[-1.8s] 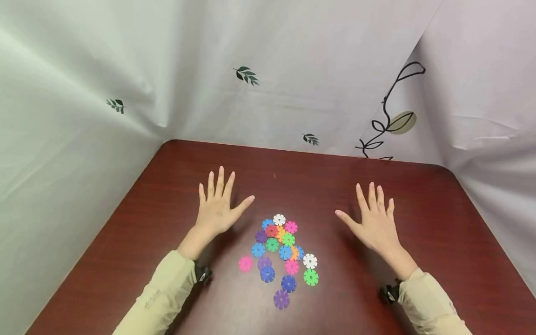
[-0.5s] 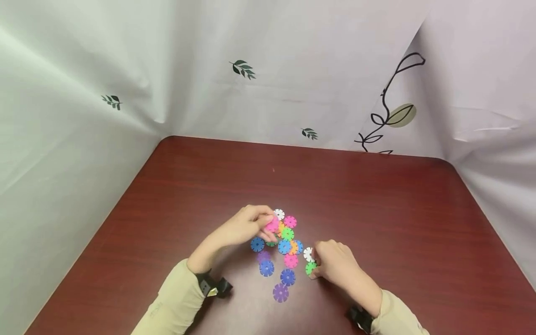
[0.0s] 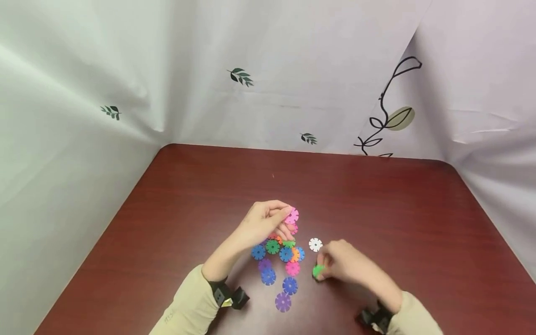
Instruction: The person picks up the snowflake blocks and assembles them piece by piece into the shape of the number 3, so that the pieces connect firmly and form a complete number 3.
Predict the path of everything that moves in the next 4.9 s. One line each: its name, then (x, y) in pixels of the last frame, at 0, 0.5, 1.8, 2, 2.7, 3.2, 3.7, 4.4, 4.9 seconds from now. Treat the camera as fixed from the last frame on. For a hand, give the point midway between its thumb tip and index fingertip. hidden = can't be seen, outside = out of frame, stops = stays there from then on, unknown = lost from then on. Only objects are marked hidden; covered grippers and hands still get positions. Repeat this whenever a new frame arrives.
pink snowflake block: (291, 216) (296, 220) (290, 233) (284, 228) (274, 228) (277, 230) (289, 232) (282, 234) (279, 237)
green snowflake block: (318, 271) (313, 217) (300, 226) (296, 226) (287, 228) (292, 230) (302, 235) (293, 233) (289, 236)
orange-yellow snowflake block: (295, 254) (295, 254) (295, 254) (295, 254) (291, 252) (310, 231) (316, 233) (305, 232) (298, 232)
left hand: (292, 217) (297, 221) (298, 228) (294, 231) (285, 232) (293, 238) (300, 227) (298, 217) (294, 232)
right hand: (315, 273) (313, 220) (301, 231) (299, 234) (288, 258) (312, 234) (319, 233) (308, 233) (307, 241)

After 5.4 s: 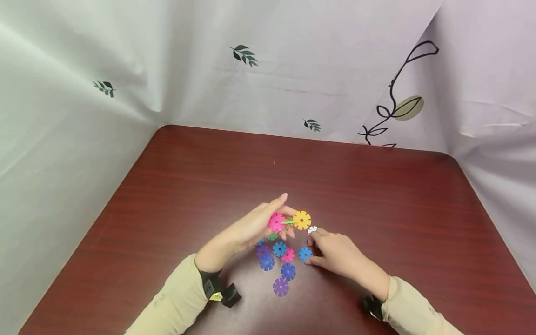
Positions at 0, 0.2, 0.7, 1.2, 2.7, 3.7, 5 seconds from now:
pink snowflake block: (277, 222) (277, 222) (279, 223) (279, 223) (288, 234) (280, 231) (278, 228)
green snowflake block: (289, 221) (288, 221) (291, 222) (291, 221) (299, 227) (289, 225) (287, 221)
light blue snowflake block: (306, 254) (304, 251) (320, 220) (322, 220) (339, 221) (320, 221) (316, 215)
white snowflake block: (313, 231) (313, 231) (313, 231) (313, 231) (313, 231) (313, 231) (326, 225)
left hand: (292, 208) (291, 207) (294, 209) (294, 209) (309, 229) (302, 220) (297, 214)
right hand: (305, 259) (304, 259) (311, 237) (319, 232) (319, 236) (316, 230) (323, 233)

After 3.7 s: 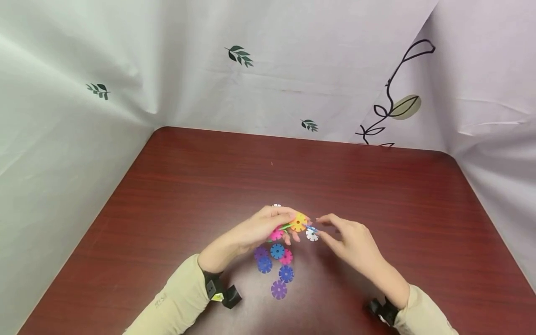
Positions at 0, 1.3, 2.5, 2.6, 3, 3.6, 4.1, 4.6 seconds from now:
pink snowflake block: (277, 234) (275, 230) (278, 236) (278, 237) (276, 238) (268, 240) (265, 243) (262, 238)
orange-yellow snowflake block: (298, 221) (295, 217) (296, 220) (295, 222) (296, 226) (286, 224) (285, 229) (278, 222)
light blue snowflake block: (311, 228) (308, 222) (309, 222) (309, 223) (309, 229) (303, 229) (300, 232) (292, 218)
white snowflake block: (312, 234) (323, 227) (320, 228) (320, 229) (320, 233) (312, 232) (310, 234) (303, 217)
left hand: (299, 221) (295, 216) (304, 221) (304, 224) (305, 228) (302, 232) (301, 236) (294, 218)
right hand: (314, 231) (320, 235) (316, 237) (315, 239) (315, 240) (307, 238) (304, 234) (288, 270)

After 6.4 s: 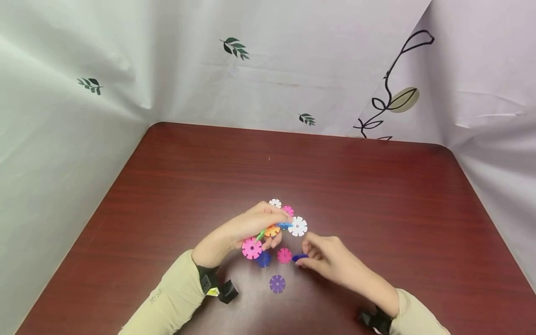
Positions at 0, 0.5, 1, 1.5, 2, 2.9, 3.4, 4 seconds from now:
pink snowflake block: (252, 248) (252, 250) (259, 245) stops
green snowflake block: (260, 236) (262, 241) (268, 236) (268, 233) (270, 234) stops
orange-yellow snowflake block: (271, 229) (274, 234) (279, 228) (280, 224) (280, 225) (282, 226) (281, 227) (281, 230)
dark blue snowflake block: (300, 258) (322, 239) (321, 230) (320, 226) (319, 227) (318, 228) (318, 231) (318, 236)
left hand: (289, 230) (293, 237) (298, 229) (299, 217) (302, 221) (302, 224) (302, 226) (300, 233)
right hand: (297, 262) (319, 246) (317, 238) (317, 233) (317, 238) (312, 233) (314, 237) (314, 245)

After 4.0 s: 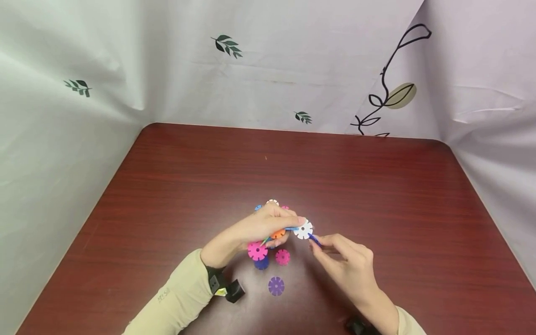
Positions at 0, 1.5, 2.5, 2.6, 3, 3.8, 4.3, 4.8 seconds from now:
pink snowflake block: (257, 250) (251, 250) (250, 246) (249, 246) (248, 248) (255, 250) (257, 231) (257, 233)
green snowflake block: (266, 241) (259, 240) (257, 234) (257, 235) (256, 236) (263, 240) (266, 221) (265, 222)
orange-yellow snowflake block: (278, 233) (268, 231) (267, 226) (267, 226) (266, 227) (274, 232) (275, 212) (274, 213)
light blue snowflake block: (291, 228) (283, 229) (280, 221) (280, 221) (279, 221) (285, 216) stops
white snowflake block: (303, 229) (295, 226) (292, 220) (292, 220) (291, 221) (297, 225) (302, 215) (301, 215)
dark blue snowflake block: (315, 240) (305, 236) (303, 230) (303, 231) (302, 232) (306, 236) (311, 228) (310, 228)
pink snowflake block: (282, 257) (281, 258) (312, 244) (313, 244) (313, 247) (312, 247) (316, 240) (315, 240)
left hand: (298, 236) (291, 229) (290, 224) (290, 224) (288, 227) (296, 231) (285, 198) (285, 202)
right hand: (311, 248) (275, 264) (314, 239) (314, 240) (316, 242) (316, 242) (321, 236) (321, 235)

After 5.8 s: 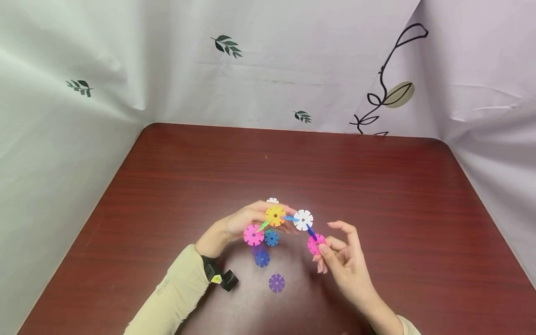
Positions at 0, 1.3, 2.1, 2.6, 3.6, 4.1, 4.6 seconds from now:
pink snowflake block: (254, 234) (238, 239) (239, 247) (243, 251) (245, 253) (221, 227) (225, 224)
green snowflake block: (264, 225) (245, 227) (245, 234) (248, 238) (251, 239) (229, 214) (232, 212)
orange-yellow snowflake block: (275, 215) (254, 213) (251, 218) (253, 220) (257, 221) (237, 197) (240, 197)
light blue snowflake block: (289, 218) (269, 211) (267, 213) (268, 215) (272, 215) (254, 195) (255, 194)
white snowflake block: (303, 220) (281, 208) (280, 208) (280, 207) (284, 208) (267, 191) (268, 190)
dark blue snowflake block: (312, 233) (293, 217) (293, 215) (293, 213) (297, 215) (279, 200) (280, 198)
pink snowflake block: (317, 245) (300, 226) (302, 223) (303, 219) (306, 222) (287, 210) (288, 207)
purple snowflake block: (276, 283) (275, 282) (306, 246) (307, 235) (309, 233) (288, 227) (289, 222)
left hand: (284, 220) (299, 226) (301, 223) (303, 218) (307, 219) (290, 202) (293, 203)
right hand: (322, 237) (274, 279) (301, 258) (301, 248) (305, 245) (280, 251) (262, 249)

